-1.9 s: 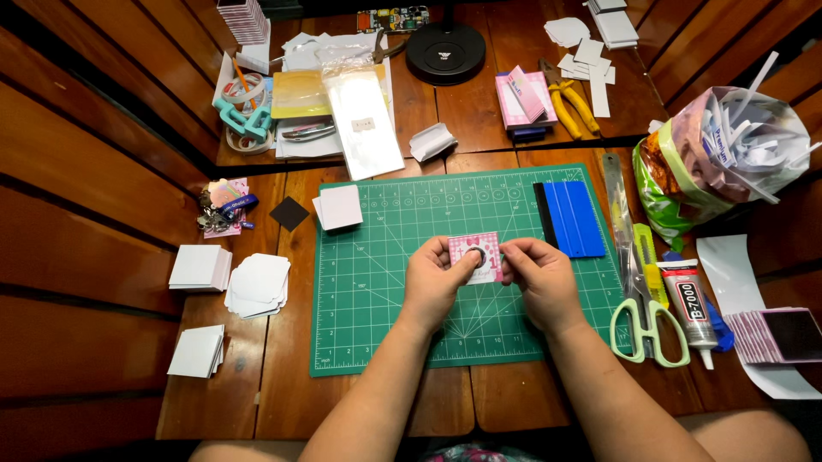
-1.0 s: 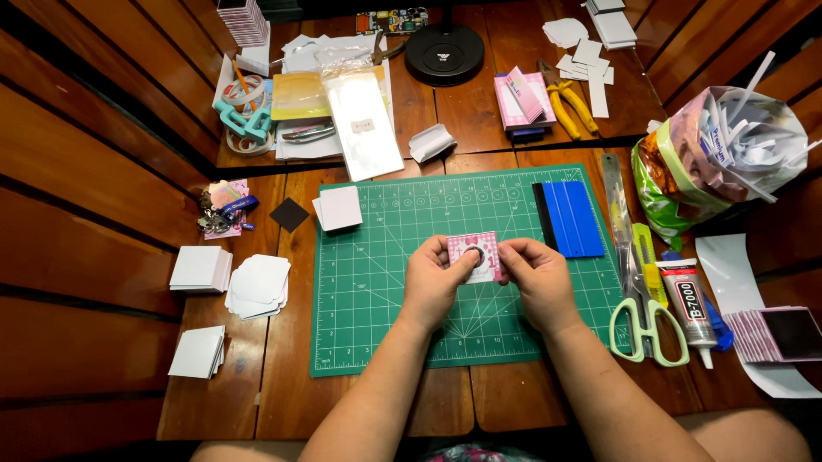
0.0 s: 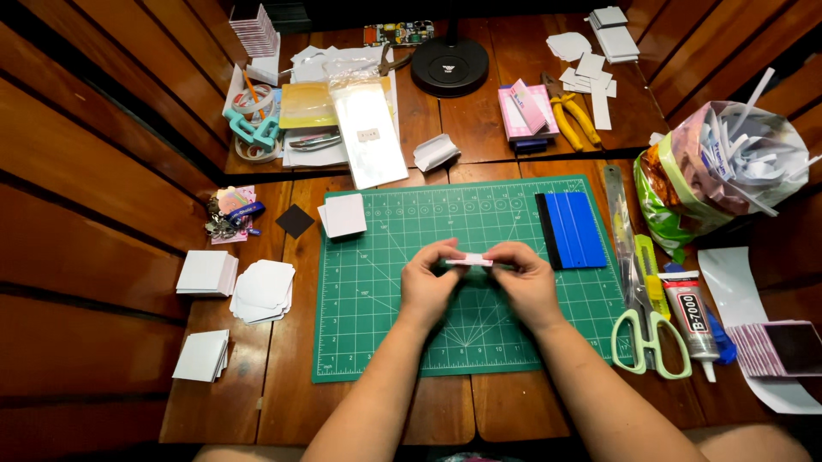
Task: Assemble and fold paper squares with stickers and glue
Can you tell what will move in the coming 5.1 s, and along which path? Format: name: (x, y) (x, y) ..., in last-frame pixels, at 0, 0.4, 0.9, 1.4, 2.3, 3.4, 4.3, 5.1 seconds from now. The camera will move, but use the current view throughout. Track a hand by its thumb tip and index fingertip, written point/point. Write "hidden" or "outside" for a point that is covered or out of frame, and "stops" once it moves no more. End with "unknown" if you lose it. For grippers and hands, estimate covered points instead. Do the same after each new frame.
pink-bordered square card: (469, 262) (466, 258) (476, 273) (460, 292) (454, 259) (459, 249) stops
black adhesive magnet square: hidden hidden hidden hidden (196, 349) (214, 334) (424, 290) (425, 287)
pale green scissors: (643, 316) (643, 316) (643, 316) (643, 316) (643, 316) (643, 316) (638, 303) (639, 291)
left hand: (468, 267)/(463, 256) (457, 262)/(452, 243) (466, 266)/(459, 263) (443, 293)/(433, 281) (208, 365)/(184, 358) (231, 342)/(215, 329) (430, 308)/(421, 291) (431, 305)/(421, 288)
right hand: (487, 266)/(487, 255) (488, 271)/(483, 260) (484, 272)/(489, 263) (477, 293)/(473, 263) (461, 280)/(460, 262) (536, 279)/(544, 261) (634, 292)/(629, 276) (636, 263)/(635, 246)

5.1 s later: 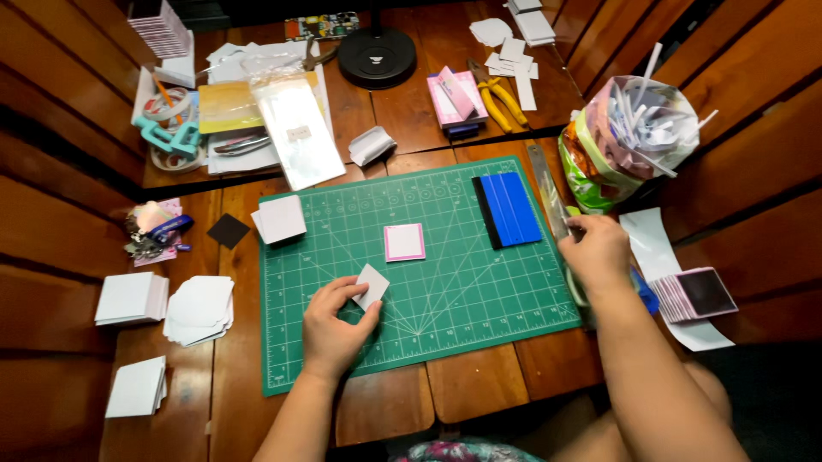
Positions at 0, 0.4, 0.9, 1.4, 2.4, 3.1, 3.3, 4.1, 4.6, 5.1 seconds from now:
black adhesive magnet square: (370, 286) (400, 280) (426, 268) (440, 247) (442, 247) (444, 247) (444, 247) (442, 247) (441, 249) (443, 255)
pale green scissors: (574, 263) (575, 246) stops
left hand: (377, 303)/(366, 288) (407, 300)/(394, 285) (427, 288)/(421, 277) (437, 269)/(438, 265) (440, 269)/(441, 266) (446, 271)/(446, 270) (442, 270)/(444, 271) (440, 271)/(441, 272) (438, 270)/(434, 276) (420, 252)/(421, 258)
right hand: (570, 237)/(568, 221) (494, 257)/(493, 240) (431, 277)/(426, 248) (449, 249)/(452, 232) (455, 242)/(452, 231) (453, 244)/(451, 230) stops

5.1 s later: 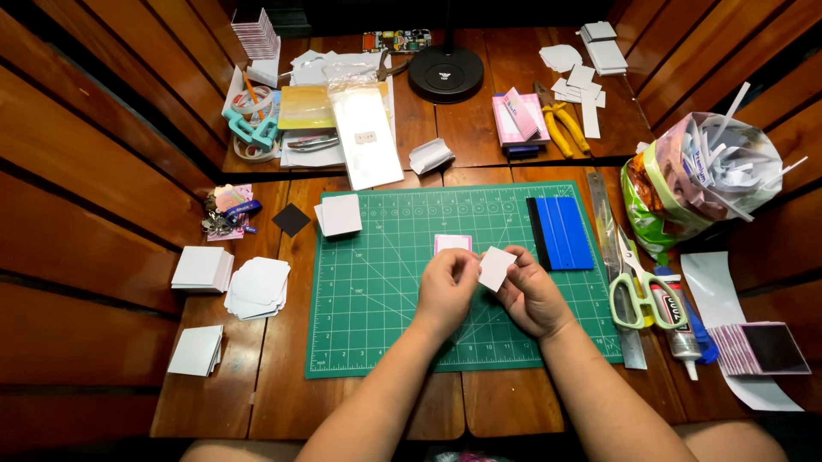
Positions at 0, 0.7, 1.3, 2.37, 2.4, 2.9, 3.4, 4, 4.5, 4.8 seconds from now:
left hand: (474, 262)/(474, 268) (480, 267)/(488, 264) (491, 275)/(493, 269) (490, 274)/(490, 271) (489, 274)/(490, 271) (487, 276)/(489, 275) (489, 276)/(491, 272) (488, 279)/(488, 275) (474, 277)/(475, 276) (455, 275)/(461, 276)
right hand: (507, 264)/(504, 249) (506, 266)/(506, 250) (486, 284)/(494, 259) stops

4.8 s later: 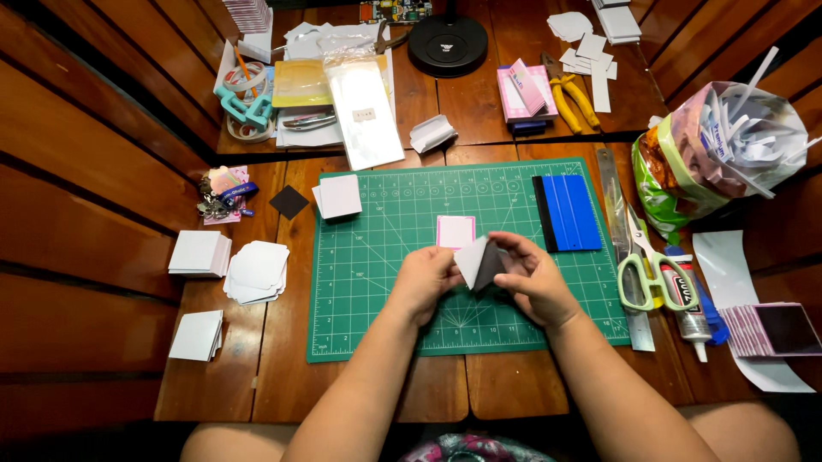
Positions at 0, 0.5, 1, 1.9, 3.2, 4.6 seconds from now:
black adhesive magnet square: (489, 264) (495, 274) (488, 281) (491, 270) (481, 289) (481, 289)
white square backing paper: (469, 261) (431, 252) (431, 260) (449, 251) (466, 259) (478, 274)
left hand: (456, 257)/(462, 258) (417, 256)/(422, 256) (407, 264)/(414, 263) (462, 269)/(461, 270) (461, 255)/(447, 243) (469, 258)/(460, 243)
right hand: (489, 283)/(493, 233) (502, 300)/(507, 248) (499, 306)/(503, 258) (501, 296)/(506, 248) (493, 289)/(495, 249) (486, 254)/(474, 249)

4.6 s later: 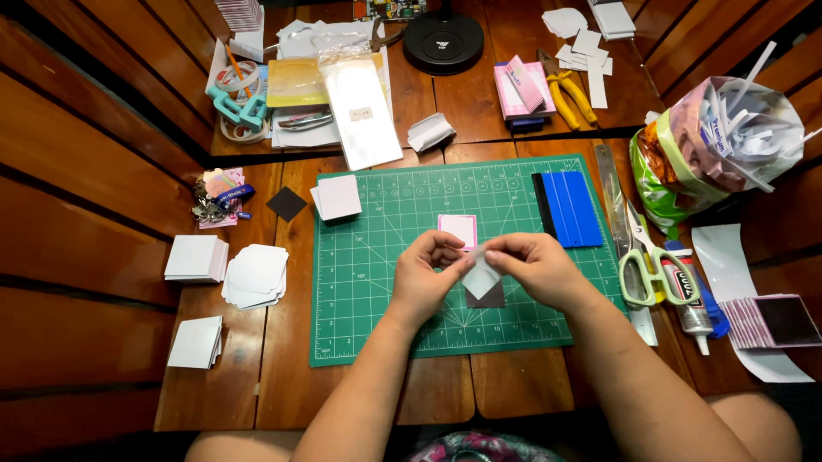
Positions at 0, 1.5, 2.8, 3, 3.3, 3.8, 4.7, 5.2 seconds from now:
white square backing paper: (480, 275) (439, 122) hidden hidden hidden hidden hidden hidden
B-7000 glue tube: (687, 293) (687, 293) (687, 293) (687, 293) (685, 290) (714, 293) (575, 272) (529, 279)
small white glue cap: (703, 346) (703, 346) (703, 346) (703, 346) hidden hidden (509, 284) (495, 279)
left hand: (471, 259)/(461, 244) (426, 252)/(421, 252) (432, 254)/(431, 252) (431, 253)/(426, 256) (468, 292)/(452, 243) (486, 310)/(489, 258) (517, 293)/(514, 275) (491, 280)/(478, 285)
right hand: (488, 255)/(476, 250) (456, 118)/(446, 113) (637, 191)/(626, 184) (704, 295)/(709, 282) (675, 328)/(697, 277) (696, 313)/(711, 278) (544, 283)/(546, 255) (512, 260)/(506, 266)

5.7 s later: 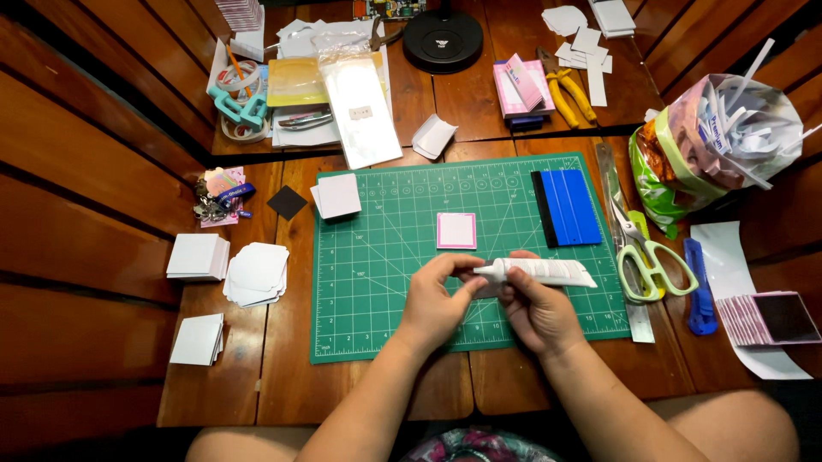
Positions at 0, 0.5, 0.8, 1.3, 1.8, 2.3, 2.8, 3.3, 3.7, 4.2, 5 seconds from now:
B-7000 glue tube: (542, 272) (558, 271) (573, 261) (542, 247) (510, 245) (507, 246) (508, 246) (509, 247) (511, 246) (516, 246) (523, 246)
small white glue cap: (482, 271) (454, 268) (407, 264) hidden hidden hidden hidden hidden hidden hidden hidden
left hand: (487, 281)/(479, 262) (445, 260)/(437, 289) (412, 265)/(401, 272) (467, 301)/(450, 262) (467, 300)/(453, 261) (467, 299)/(455, 262) stops
right hand: (507, 271)/(514, 255) (518, 271)/(526, 253) (539, 259)/(545, 242) (504, 256)/(510, 235) (478, 248)/(488, 243) (476, 249)/(486, 245) (475, 250)/(485, 245) (476, 250)/(485, 247) (478, 248)/(486, 246) (484, 246)/(492, 246) (489, 246)/(499, 245)

